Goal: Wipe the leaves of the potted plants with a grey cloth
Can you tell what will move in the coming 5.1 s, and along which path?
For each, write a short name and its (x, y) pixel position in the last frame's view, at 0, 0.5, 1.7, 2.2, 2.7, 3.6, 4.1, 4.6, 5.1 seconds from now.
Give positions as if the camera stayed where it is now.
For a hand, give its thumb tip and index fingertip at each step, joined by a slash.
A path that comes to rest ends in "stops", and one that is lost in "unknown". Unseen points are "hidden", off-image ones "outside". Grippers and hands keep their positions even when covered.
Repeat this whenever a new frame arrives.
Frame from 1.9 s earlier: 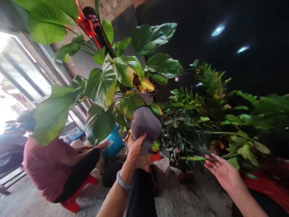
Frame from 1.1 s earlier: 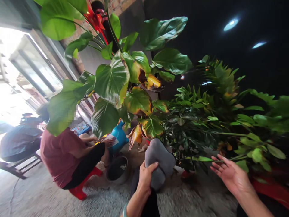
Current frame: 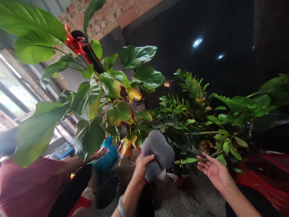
grey cloth: (158, 153) (174, 165) (189, 121) (180, 127) (169, 126) (172, 161) (165, 166) (155, 169) (155, 165)
left hand: (155, 154)/(153, 152) (172, 166)/(170, 161) (187, 125)/(183, 121) (175, 132)/(173, 127) (167, 132)/(164, 129) (167, 163)/(166, 156) (162, 170)/(161, 162) (151, 171)/(149, 167) (152, 164)/(150, 162)

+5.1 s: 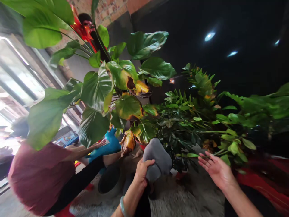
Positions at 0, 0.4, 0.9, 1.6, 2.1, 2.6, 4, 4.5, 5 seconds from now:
grey cloth: (157, 159) (156, 140) (160, 128) (194, 159) (196, 152) (193, 144) (174, 116) (185, 113) (181, 116)
left hand: (155, 158)/(152, 156) (155, 144)/(153, 142) (159, 135)/(155, 133) (188, 156)/(185, 152) (191, 150)/(190, 146) (192, 144)/(189, 140) (175, 125)/(170, 122) (185, 122)/(181, 119) (180, 126)/(176, 122)
right hand: (208, 156)/(207, 153) (207, 153)/(205, 150) (205, 153)/(205, 151) (204, 156)/(205, 157) (205, 156)/(207, 157) (205, 157)/(209, 159) (210, 153)/(209, 151) stops

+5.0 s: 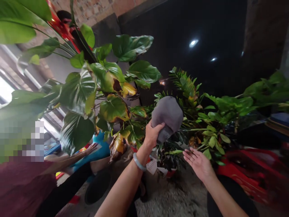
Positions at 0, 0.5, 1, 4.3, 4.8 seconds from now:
grey cloth: (167, 118) (146, 122) (140, 130) (139, 139) (142, 135)
left hand: (166, 127)/(163, 123) (145, 131)/(142, 129) (137, 139)/(135, 135) (138, 143)/(136, 142) (141, 136)/(139, 136)

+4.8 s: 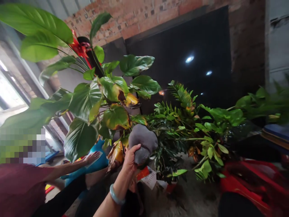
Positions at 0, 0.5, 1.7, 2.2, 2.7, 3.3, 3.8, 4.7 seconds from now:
grey cloth: (143, 143) (140, 128) (173, 127) (180, 123) (182, 123) (174, 129) (167, 128) (159, 134)
left hand: (142, 144)/(140, 143) (139, 134)/(137, 132) (172, 135)/(169, 133) (183, 130)/(179, 127) (182, 130)/(179, 127) (176, 138)/(172, 135) (170, 134)/(166, 132) (157, 142)/(154, 138)

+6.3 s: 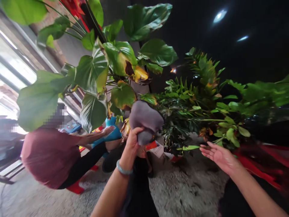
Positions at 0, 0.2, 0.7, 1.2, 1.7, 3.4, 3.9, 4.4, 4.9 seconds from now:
grey cloth: (155, 129) (155, 120) (151, 111) (159, 122) (189, 169) (158, 144) (166, 145) (175, 145) (195, 143)
right hand: (206, 145)/(206, 143) (204, 145)/(204, 142) (202, 144)/(204, 143) (206, 144)/(208, 142) (214, 150)/(211, 147) (205, 145)/(203, 145) (204, 145)/(201, 144) (203, 145)/(201, 143) (205, 146)/(203, 146)

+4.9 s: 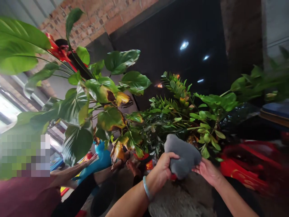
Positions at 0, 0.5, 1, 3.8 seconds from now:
grey cloth: (182, 156) (187, 152) (187, 147) (182, 166)
left hand: (177, 153)/(178, 150) (182, 152)/(181, 147) (183, 148)/(182, 144) (177, 163)/(175, 157)

